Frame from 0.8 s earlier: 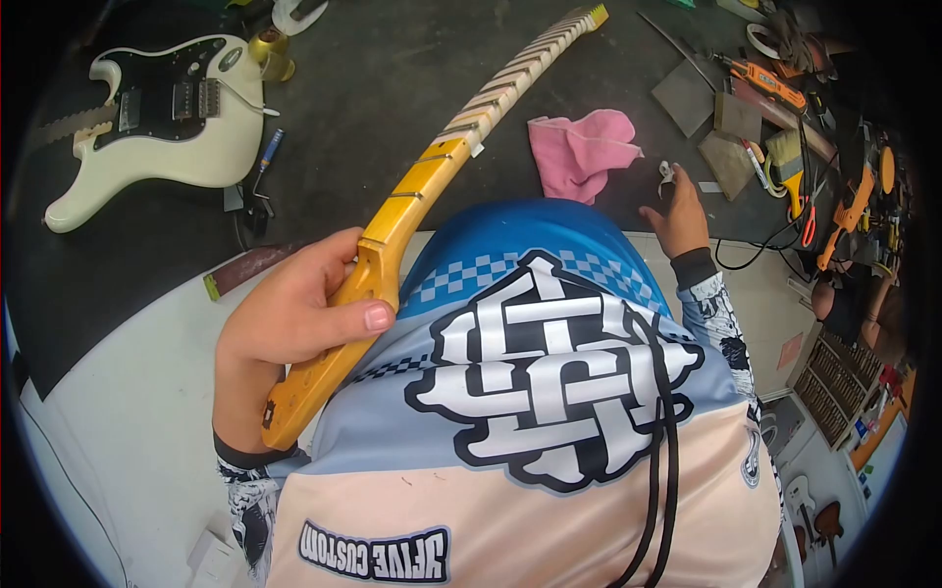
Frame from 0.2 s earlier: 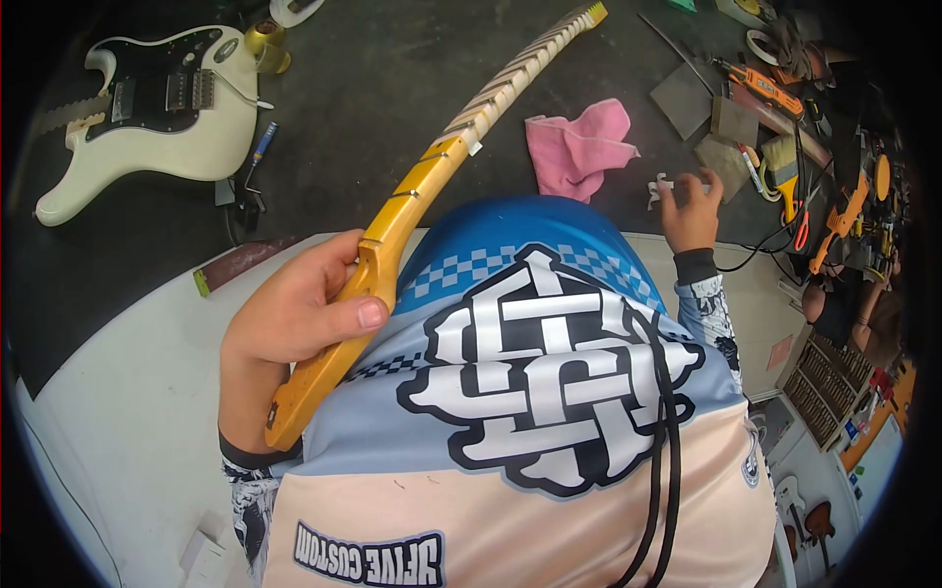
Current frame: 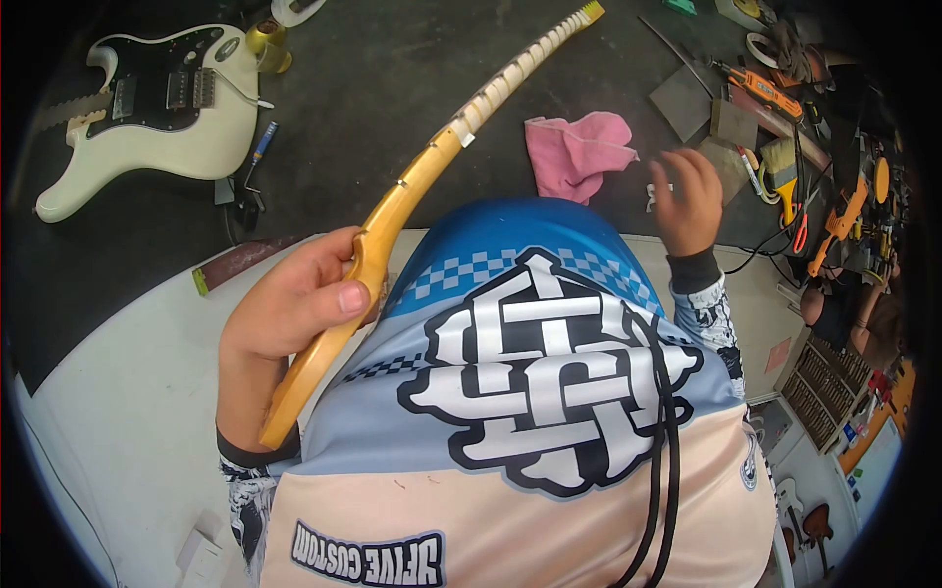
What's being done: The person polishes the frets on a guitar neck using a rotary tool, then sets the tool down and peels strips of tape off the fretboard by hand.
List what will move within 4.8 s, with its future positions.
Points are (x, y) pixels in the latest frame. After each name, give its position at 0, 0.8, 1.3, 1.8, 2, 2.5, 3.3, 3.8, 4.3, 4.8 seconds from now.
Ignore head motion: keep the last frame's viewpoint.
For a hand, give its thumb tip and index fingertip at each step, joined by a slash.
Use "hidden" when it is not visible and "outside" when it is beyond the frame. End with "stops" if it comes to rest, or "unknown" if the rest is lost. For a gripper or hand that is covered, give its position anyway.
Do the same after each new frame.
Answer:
yellow maple guitar neck: (421, 175) (410, 185) (433, 186) (442, 207) (448, 214) (480, 244) (496, 238) (513, 243) (525, 194) (434, 173)
strip of masking tape: (459, 131) (421, 138) (440, 158) (444, 188) (454, 193) (463, 197) (460, 179) (483, 179) (419, 93) (697, 169)
left hand: (366, 289)/(385, 268) (386, 303)/(396, 268) (418, 337)/(375, 279) (413, 362)/(352, 286) (419, 372)/(352, 303) (438, 398)/(393, 339) (426, 389)/(393, 358) (433, 385)/(402, 361) (438, 362)/(406, 299) (399, 330)/(368, 256)
right hand: (658, 166)/(667, 155) (491, 145)/(478, 126) (516, 151)/(514, 135) (518, 153)/(508, 136) (507, 133)/(492, 120) (462, 116)/(450, 100) (431, 108)/(432, 92) (444, 107)/(447, 96) (412, 65)/(414, 59) (692, 188)/(697, 180)

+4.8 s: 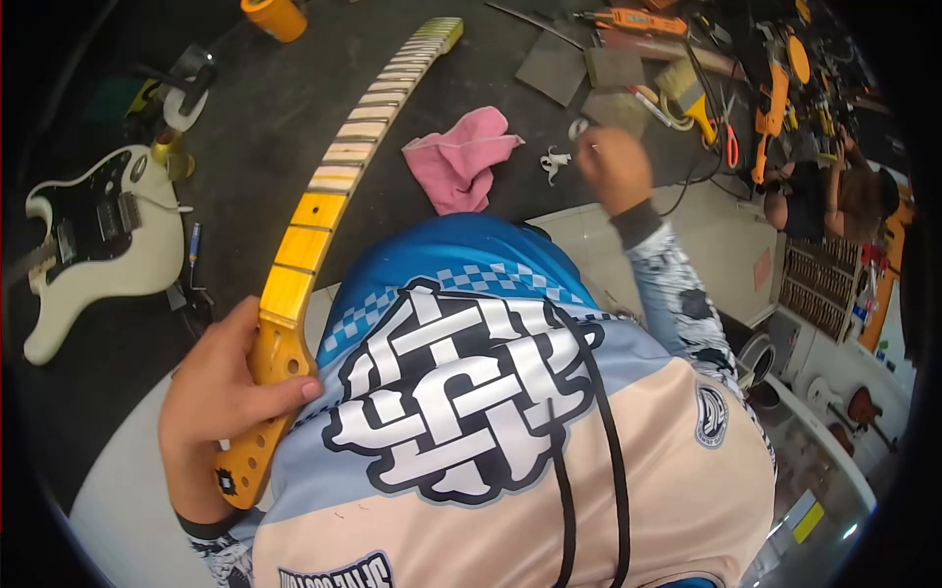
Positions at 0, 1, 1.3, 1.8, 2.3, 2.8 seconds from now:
yellow maple guitar neck: (306, 243) (258, 239) (264, 248) (305, 246) (287, 250) (290, 248)
crumpled wad of masking tape: (553, 162) (498, 136) (558, 138) (542, 145) (507, 161) (507, 161)
strip of masking tape: (578, 129) (484, 128) (544, 135) (530, 141) (503, 154) (503, 154)
left hand: (316, 389)/(281, 332) (209, 342)/(275, 335) (222, 348)/(283, 342) (314, 370)/(315, 319) (277, 364)/(309, 337) (295, 362)/(318, 334)
right hand: (586, 148)/(588, 139) (515, 137)/(510, 124) (562, 160)/(566, 154) (502, 153)/(499, 137) (366, 172)/(352, 156) (352, 186)/(337, 168)

